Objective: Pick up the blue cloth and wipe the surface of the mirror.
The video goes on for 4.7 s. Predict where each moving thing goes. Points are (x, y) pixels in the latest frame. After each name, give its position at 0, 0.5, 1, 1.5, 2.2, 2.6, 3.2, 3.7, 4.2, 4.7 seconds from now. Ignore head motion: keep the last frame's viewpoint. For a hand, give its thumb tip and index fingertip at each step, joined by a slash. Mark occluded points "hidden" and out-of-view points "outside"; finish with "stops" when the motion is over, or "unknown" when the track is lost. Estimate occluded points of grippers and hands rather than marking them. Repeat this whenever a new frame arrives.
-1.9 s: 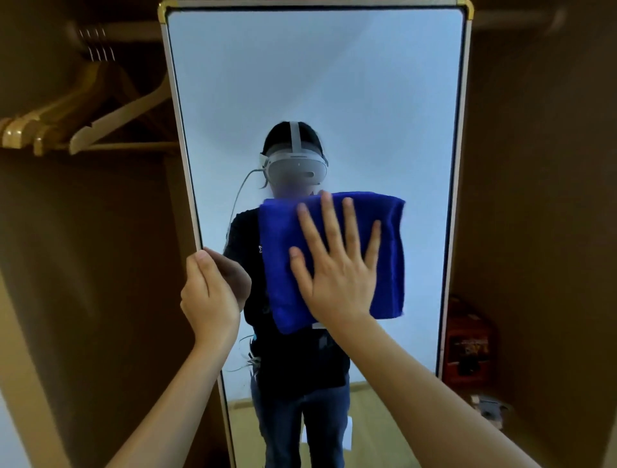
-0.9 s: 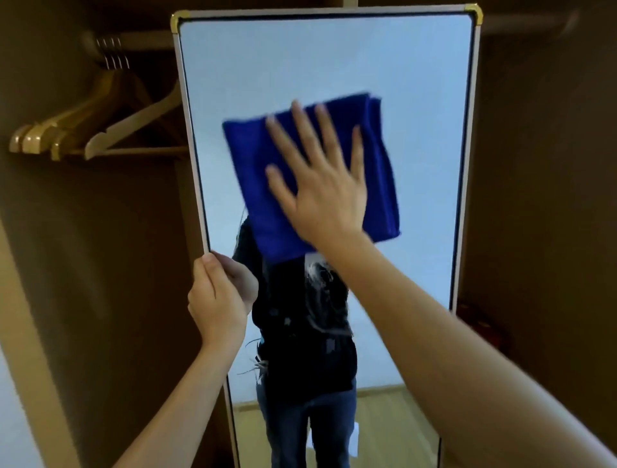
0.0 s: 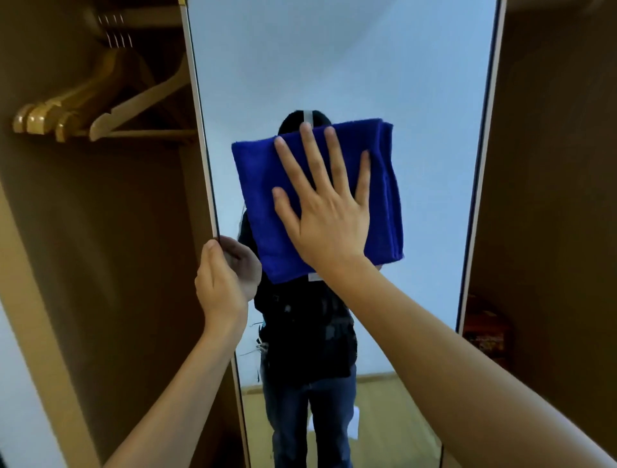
folded blue cloth: (320, 198) (285, 283) (361, 293) (419, 309) (418, 323) (424, 307) (309, 354) (292, 374) (368, 377) (411, 365)
left hand: (211, 242)/(238, 241) (196, 249)/(243, 258) (226, 270)/(232, 259) (232, 322)/(243, 316) (234, 332)/(241, 322) (232, 335)/(245, 332) (226, 339)/(252, 337) (208, 340)/(250, 327) (231, 354)/(251, 344) (237, 388)/(252, 378)
right hand: (281, 186)/(287, 139) (250, 279)/(255, 236) (328, 283)/(336, 245) (386, 298)/(399, 260) (383, 317)/(400, 281) (388, 298)/(401, 259) (277, 355)/(282, 322) (263, 375)/(267, 339) (339, 373)/(348, 340) (378, 360)/(389, 327)

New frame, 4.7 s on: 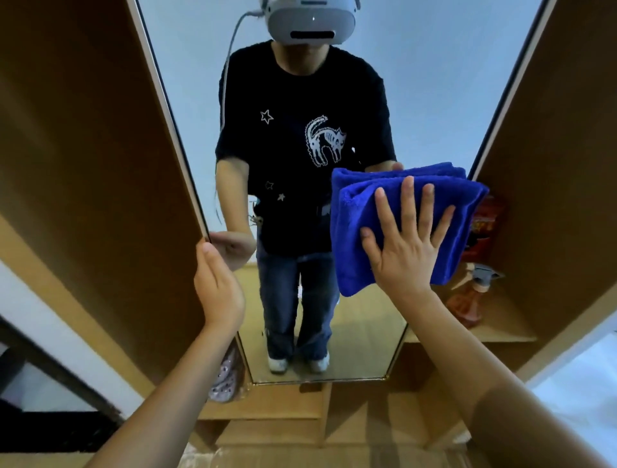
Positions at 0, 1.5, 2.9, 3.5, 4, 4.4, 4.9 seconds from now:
folded blue cloth: (403, 227) (371, 296) (373, 299) (366, 301) (320, 281) (308, 310) (279, 323)
left hand: (207, 247)/(226, 240) (221, 288)/(217, 255) (223, 297)/(220, 269) (228, 301)/(220, 272) (226, 300)/(214, 272) (224, 305)/(215, 275) (214, 319)/(250, 297)
right hand: (366, 223)/(385, 184) (343, 285)/(361, 258) (347, 289)/(362, 266) (341, 290)/(359, 266) (287, 279)/(293, 250) (276, 304)/(283, 281) (250, 319)/(256, 298)

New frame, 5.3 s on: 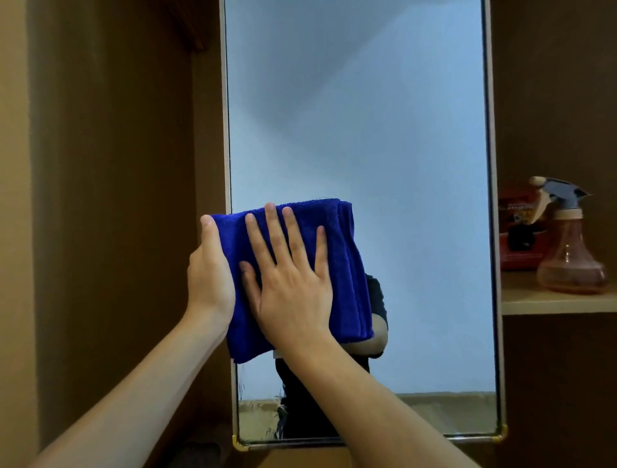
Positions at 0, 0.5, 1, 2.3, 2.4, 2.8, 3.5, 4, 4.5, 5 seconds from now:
folded blue cloth: (294, 278) (385, 271) (449, 295) (462, 382) (462, 381) (339, 372) (317, 401) (449, 398) (342, 401) (304, 413)
left hand: (205, 216)/(251, 243) (239, 228)/(230, 217) (262, 244)/(224, 225) (249, 280)/(229, 269) (250, 278)/(223, 264) (245, 275)/(226, 262) (245, 275)/(238, 273) (245, 276)/(235, 280) (246, 272)/(232, 267) (248, 271)/(236, 265)
right hand: (249, 261)/(259, 214) (346, 252)/(355, 209) (409, 273)/(425, 227) (420, 362)/(437, 316) (418, 357)/(435, 313) (291, 355)/(305, 309) (272, 389)/(281, 344) (407, 375)/(423, 331) (298, 383)/(310, 338) (260, 408)/(263, 362)

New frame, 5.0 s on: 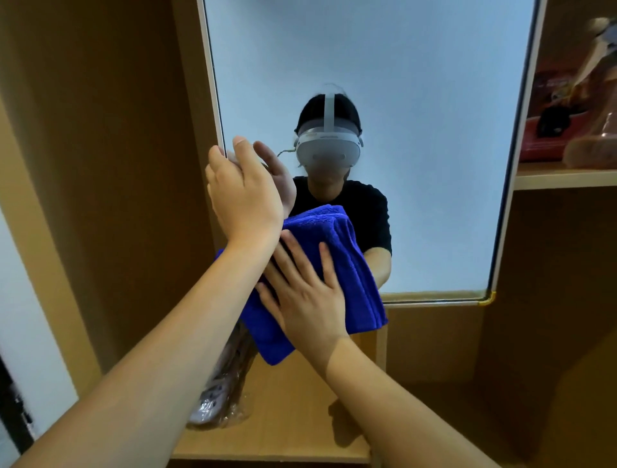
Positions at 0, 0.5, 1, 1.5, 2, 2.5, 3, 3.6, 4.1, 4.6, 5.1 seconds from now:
folded blue cloth: (304, 282) (456, 172) (450, 199) (435, 251) (437, 246) (462, 239) (458, 271) (418, 334) (370, 352) (362, 177) hidden
left hand: (236, 135)/(227, 141) (252, 147)/(210, 139) (259, 151)/(209, 140) (260, 154)/(208, 141) (262, 156)/(210, 141) (264, 161)/(212, 142) (430, 238)/(406, 219) (422, 273)/(408, 262) (365, 278)/(357, 274) (391, 101)/(370, 116) unknown
right hand: (264, 278)/(263, 238) (411, 153)/(434, 100) (405, 181)/(423, 129) (394, 236)/(412, 190) (395, 229)/(417, 183) (424, 218)/(451, 172) (446, 250)/(448, 207) (423, 307)/(439, 300) (420, 335)/(408, 323) (454, 175)/(465, 152) unknown

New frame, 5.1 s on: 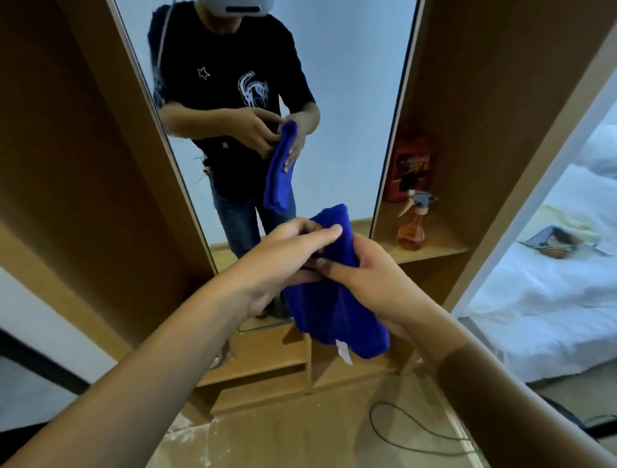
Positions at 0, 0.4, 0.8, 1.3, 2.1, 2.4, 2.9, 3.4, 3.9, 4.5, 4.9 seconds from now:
folded blue cloth: (335, 285) (348, 220) (353, 92) outside outside outside outside outside outside outside outside
left hand: (342, 230)/(333, 238) (294, 192)/(282, 204) (287, 44)/(286, 53) outside unknown
right hand: (316, 261)/(311, 245) (352, 168)/(332, 155) (404, 6)/(394, 0) outside unknown

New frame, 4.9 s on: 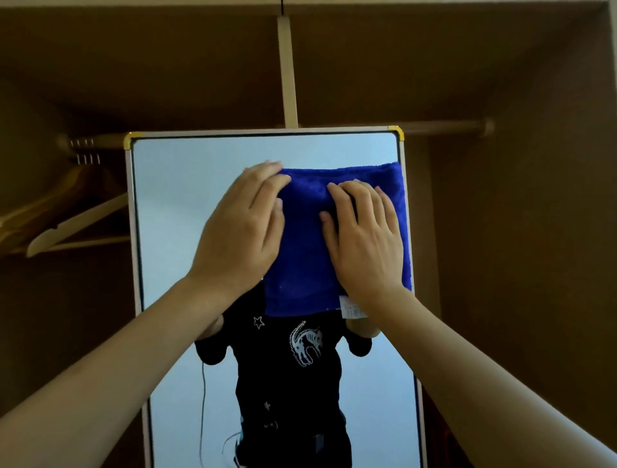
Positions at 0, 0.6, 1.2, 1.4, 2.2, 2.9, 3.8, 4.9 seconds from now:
folded blue cloth: (336, 240) (329, 239) (342, 228) (324, 249) (268, 229) (208, 207) (223, 294) (321, 365)
left hand: (277, 199)/(281, 174) (129, 239)/(115, 213) (141, 263)/(145, 246) (140, 264)/(146, 247) (136, 272)/(145, 250) (113, 269)/(158, 256) (131, 311)/(169, 300) (173, 352)/(139, 330)
right hand: (329, 208)/(337, 184) (320, 209)/(327, 183) (339, 200)/(347, 183) (314, 219)/(320, 202) (255, 197)/(260, 173) (188, 180)/(184, 147) (206, 270)/(212, 237) (305, 337)/(316, 317)

